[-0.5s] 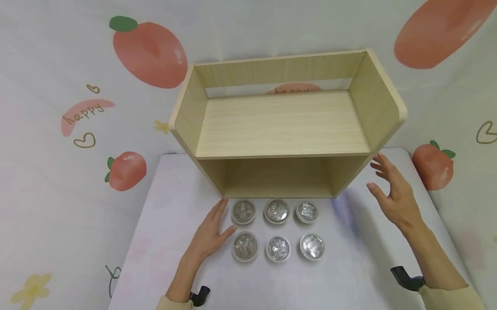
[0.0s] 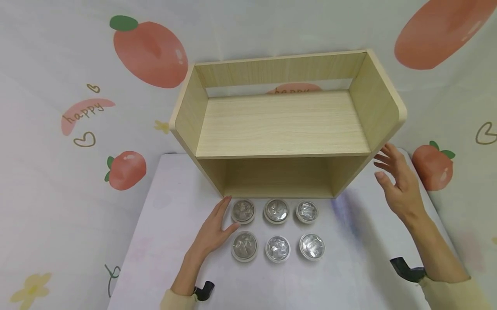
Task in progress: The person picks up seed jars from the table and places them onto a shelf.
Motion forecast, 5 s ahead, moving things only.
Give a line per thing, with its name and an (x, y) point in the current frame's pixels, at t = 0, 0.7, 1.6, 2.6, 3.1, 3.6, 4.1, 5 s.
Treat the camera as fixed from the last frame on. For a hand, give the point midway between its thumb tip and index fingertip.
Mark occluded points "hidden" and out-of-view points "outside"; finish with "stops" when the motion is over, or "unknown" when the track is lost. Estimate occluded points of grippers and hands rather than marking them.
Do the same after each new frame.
left hand: (232, 212) (238, 213) (243, 211) (244, 211) (243, 210) stops
right hand: (379, 156) (390, 137) (404, 112) (398, 104) (397, 104) stops

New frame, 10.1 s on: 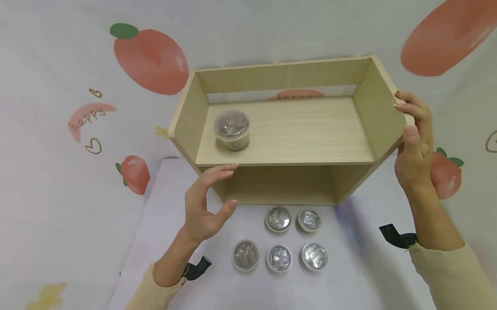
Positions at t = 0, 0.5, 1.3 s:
left hand: (230, 187) (236, 206) (245, 222)

